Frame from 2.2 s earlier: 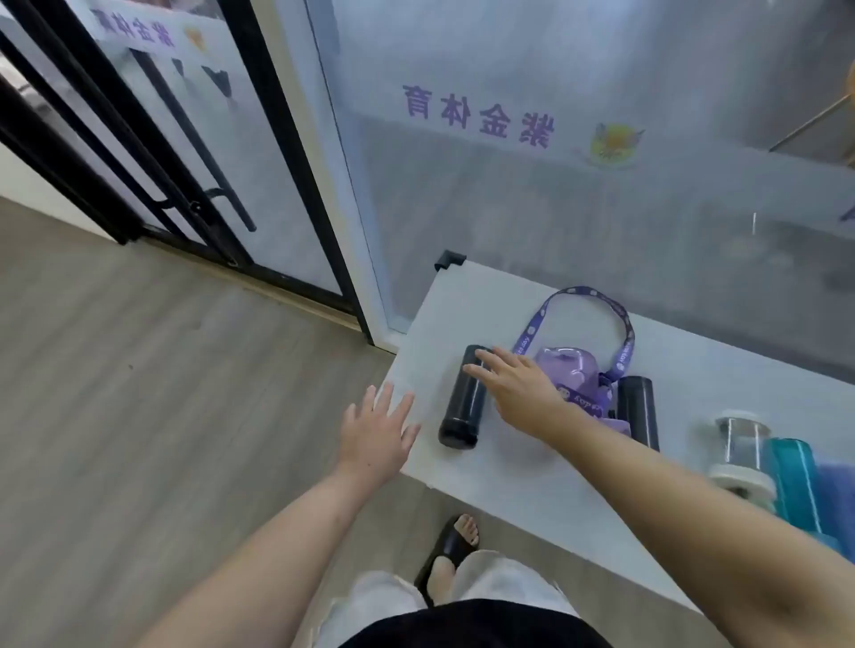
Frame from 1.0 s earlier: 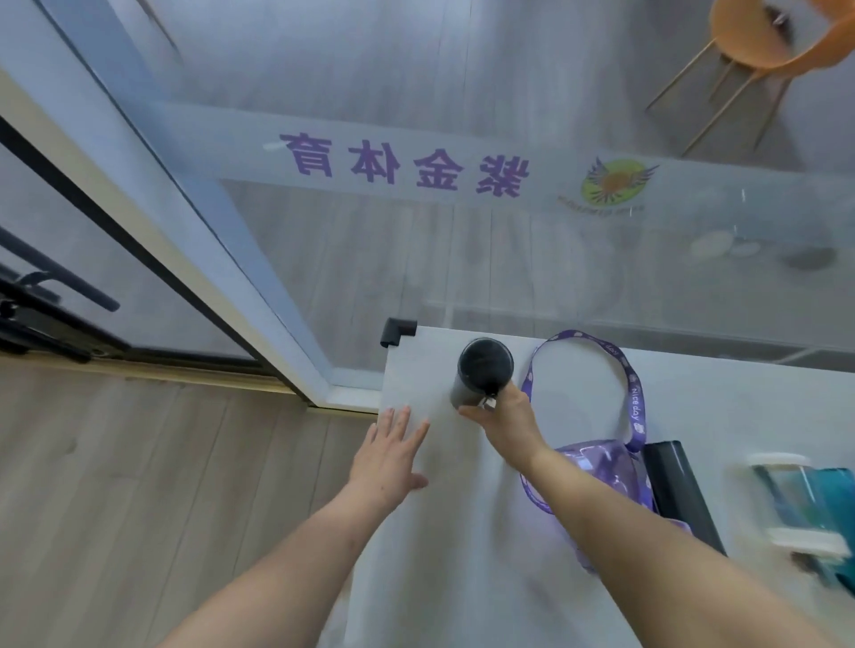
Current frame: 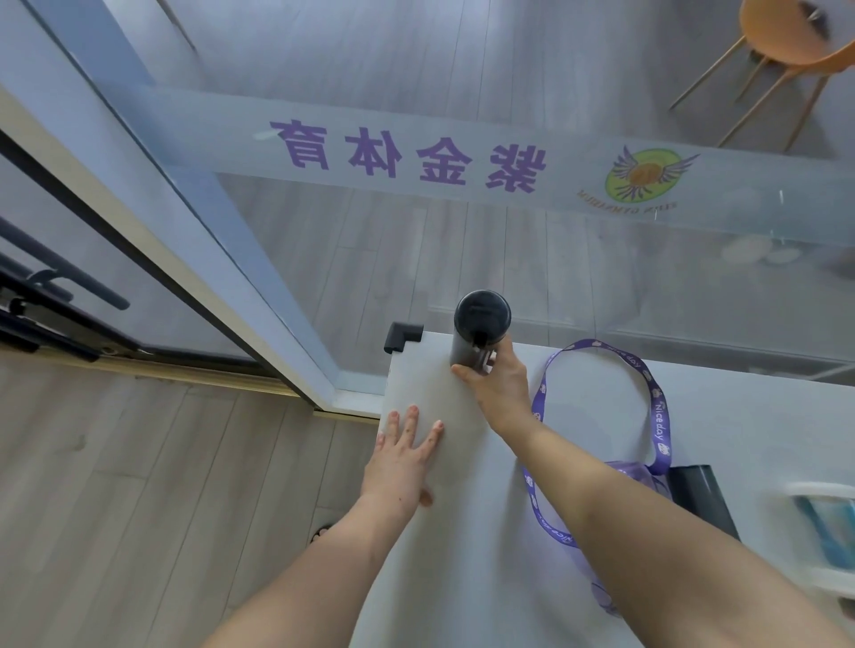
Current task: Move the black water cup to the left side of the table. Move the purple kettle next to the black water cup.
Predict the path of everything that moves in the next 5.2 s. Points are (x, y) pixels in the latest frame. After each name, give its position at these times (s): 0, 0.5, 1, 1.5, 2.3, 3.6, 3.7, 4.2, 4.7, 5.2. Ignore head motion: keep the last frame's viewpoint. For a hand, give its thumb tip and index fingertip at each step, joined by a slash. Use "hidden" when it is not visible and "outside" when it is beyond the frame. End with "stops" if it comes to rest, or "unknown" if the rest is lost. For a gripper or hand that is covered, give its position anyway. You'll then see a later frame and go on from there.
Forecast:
purple kettle with strap: (633, 494) (633, 494) (633, 494) (633, 494) (633, 494) (633, 494) (633, 494) (619, 472) (614, 445) (597, 406)
left hand: (423, 492)/(435, 416) (423, 492)/(435, 416) (421, 491)/(434, 416) (421, 492)/(434, 415) (475, 521)/(479, 441) stops
right hand: (454, 369)/(482, 343) (461, 375)/(483, 347) (468, 371)/(490, 342) (475, 383)/(509, 336) (686, 609)/(674, 554) (612, 411)/(597, 384) (620, 432)/(622, 390) (615, 501)/(599, 427) (614, 477)/(632, 409) (606, 441)/(618, 372)

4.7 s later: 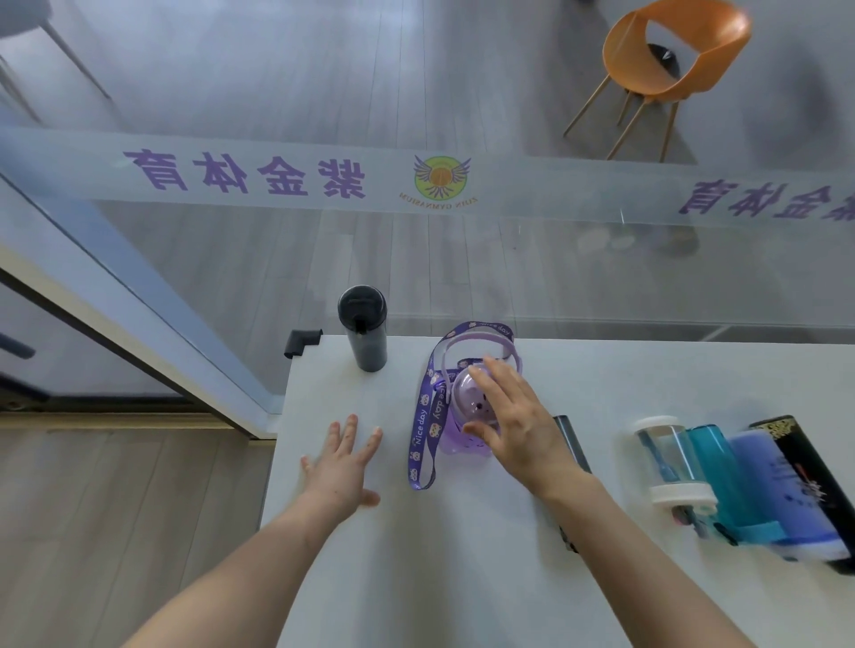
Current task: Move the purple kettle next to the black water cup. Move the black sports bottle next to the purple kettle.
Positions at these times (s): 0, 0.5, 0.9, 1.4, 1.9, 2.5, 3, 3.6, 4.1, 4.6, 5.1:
purple kettle with strap: (474, 405) (463, 375) (455, 350) stops
black sports bottle: (570, 444) (570, 444) (570, 444) (570, 444) (570, 444) (570, 444) (593, 481) (591, 392) (618, 387) (610, 386) (578, 348)
left hand: (374, 496)/(376, 425) (373, 496)/(375, 425) (373, 495)/(377, 425) (373, 494)/(376, 425) (375, 493)/(375, 428) (460, 534)/(459, 475) (495, 527)/(491, 456) (492, 528)/(490, 456) stops
right hand: (468, 428)/(475, 369) (468, 403)/(463, 340) (463, 375)/(456, 314) (460, 372)/(456, 312) (462, 381)/(467, 317) (601, 479)/(549, 454) (578, 469)/(540, 449) (565, 420)/(578, 387) (566, 411)/(595, 382) (568, 418)/(587, 384) (542, 387)/(563, 367)

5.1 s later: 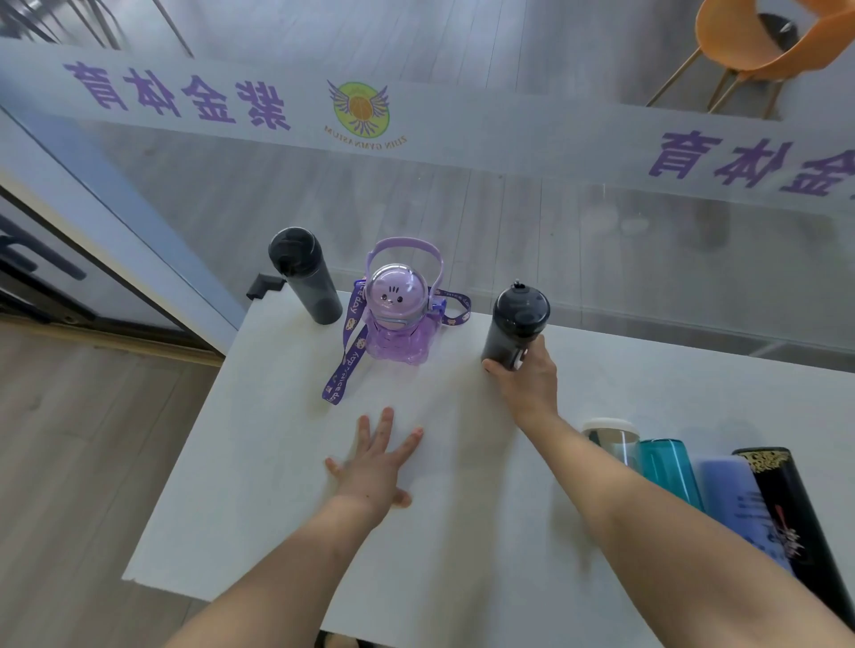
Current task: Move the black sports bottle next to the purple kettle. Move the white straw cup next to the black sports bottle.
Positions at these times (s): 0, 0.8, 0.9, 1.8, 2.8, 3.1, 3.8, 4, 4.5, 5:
black sports bottle: (516, 325) (510, 304) stops
white straw cup: (613, 440) (613, 440) (613, 440) (613, 440) (613, 440) (610, 463) (625, 397) (638, 402) (633, 391) (609, 356)
left hand: (400, 499)/(418, 428) (401, 500)/(417, 427) (401, 501)/(418, 427) (399, 499)/(417, 428) (456, 504)/(466, 439) (503, 532)/(507, 451) (500, 529)/(505, 450) (522, 495)/(507, 434) (546, 491)/(522, 408) (533, 487)/(525, 409)
right hand: (486, 365)/(513, 348) (480, 343)/(508, 325) (480, 344)/(508, 325) (479, 343)/(508, 323) (587, 488)/(585, 449) (592, 503)/(579, 469) (660, 359)/(634, 370) (659, 381)/(670, 358) (633, 419)/(645, 347) (605, 374)/(623, 327)

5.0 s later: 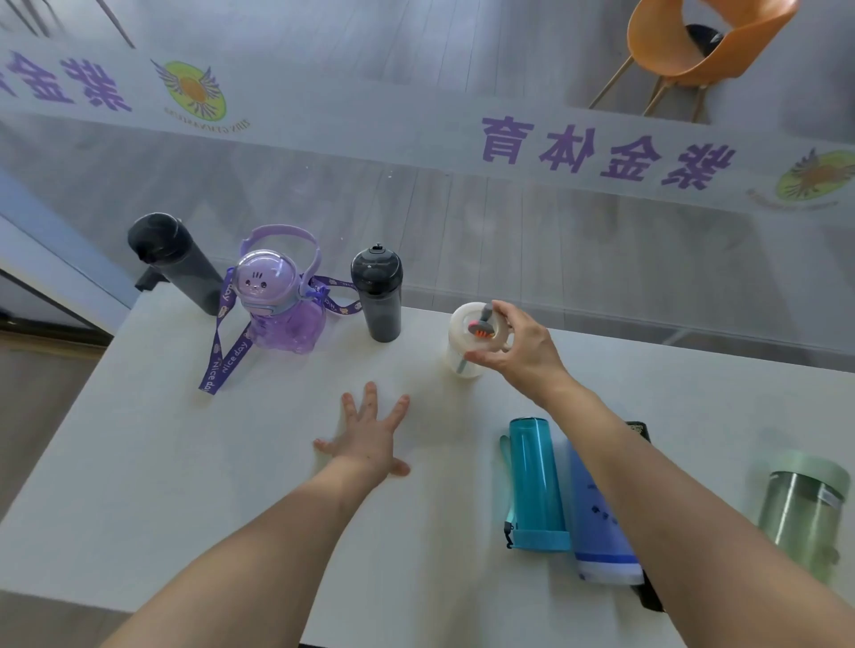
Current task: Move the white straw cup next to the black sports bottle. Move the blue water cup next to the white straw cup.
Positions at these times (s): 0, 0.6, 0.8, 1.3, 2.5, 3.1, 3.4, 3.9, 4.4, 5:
white straw cup: (474, 338) (462, 315) stops
teal blue water cup: (536, 484) (536, 484) (536, 484) (536, 484) (552, 383) (557, 345) (557, 332) stops
left hand: (409, 469)/(407, 394) (408, 468)/(407, 392) (408, 467)/(406, 392) (407, 468)/(406, 392) (455, 482)/(452, 419) (489, 483)/(483, 401) stops
right hand: (466, 355)/(489, 310) (458, 332)/(471, 284) (458, 331)/(472, 284) (516, 336)/(523, 303) (538, 425)/(552, 376) (544, 381)/(553, 353) (548, 368)/(554, 335) (548, 363)/(559, 328) stops

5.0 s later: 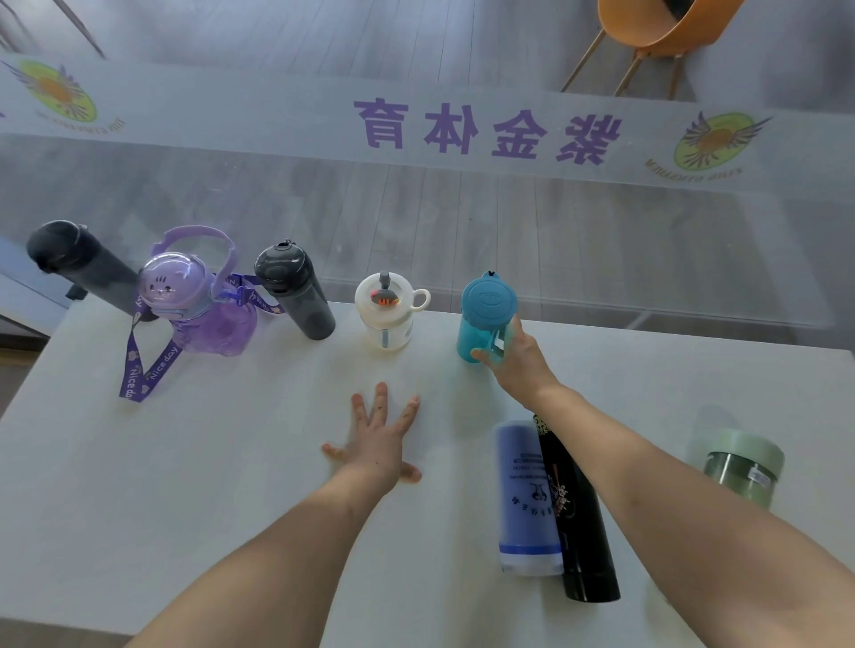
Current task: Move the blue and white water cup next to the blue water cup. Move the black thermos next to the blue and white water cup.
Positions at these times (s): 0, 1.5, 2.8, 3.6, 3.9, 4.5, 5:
blue and white water cup: (528, 498) (500, 397) (586, 347) (579, 324) stops
black thermos with gold pattern: (578, 512) (578, 512) (578, 512) (578, 512) (578, 512) (555, 518) (572, 495)
left hand: (419, 477)/(415, 394) (420, 490)/(425, 432) (494, 486)/(485, 412) (492, 484)/(485, 412) (492, 484)/(485, 412) (480, 489)/(477, 428) (466, 514)/(472, 463)
right hand: (476, 353)/(491, 315) (522, 382)/(505, 382) (568, 362)/(613, 326) (561, 340)/(605, 303) (561, 343)/(610, 304) (528, 524)/(567, 471) (567, 540)/(606, 515)

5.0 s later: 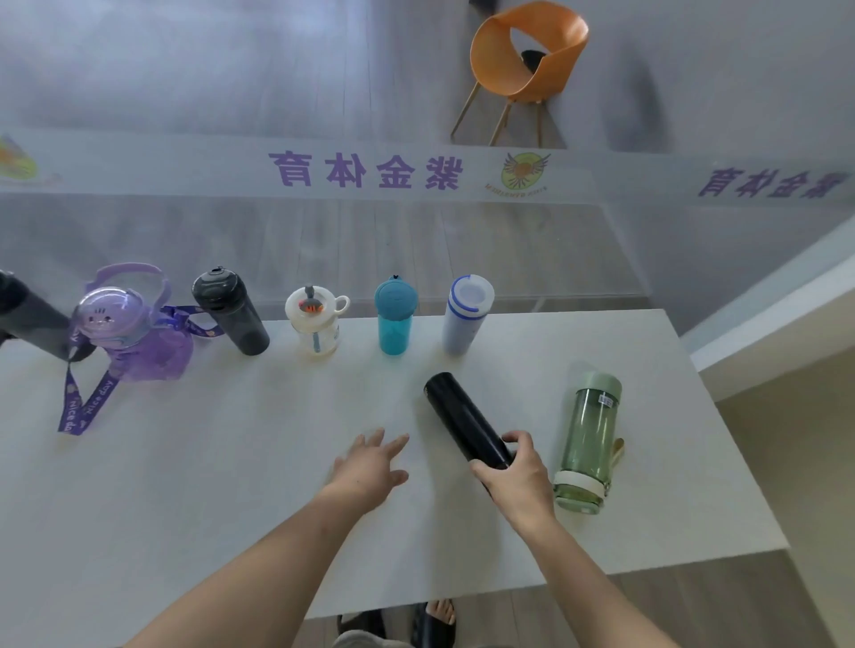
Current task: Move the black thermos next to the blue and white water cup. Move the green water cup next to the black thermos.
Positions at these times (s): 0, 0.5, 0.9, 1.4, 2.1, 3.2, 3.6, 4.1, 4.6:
black thermos with gold pattern: (469, 424) (539, 388) (570, 369) (561, 348) (550, 302) (542, 298) stops
green water cup: (588, 442) (588, 442) (588, 442) (588, 442) (588, 442) (588, 442) (588, 442) (602, 458) (634, 362)
left hand: (401, 470)/(402, 431) (436, 454)/(435, 414) (484, 449)/(476, 411) (497, 434)/(482, 393) (498, 444)/(485, 386) (496, 446)/(485, 388) (494, 447)/(483, 387) (488, 448)/(488, 399) (536, 446)/(527, 397)
right hand: (474, 463)/(501, 441) (526, 391)/(559, 348) (541, 385)/(569, 343) (536, 383)/(555, 347) (531, 330)/(546, 296) (524, 324)/(542, 293) (577, 370)/(565, 351) (629, 429)/(588, 416) (633, 408)/(653, 376)

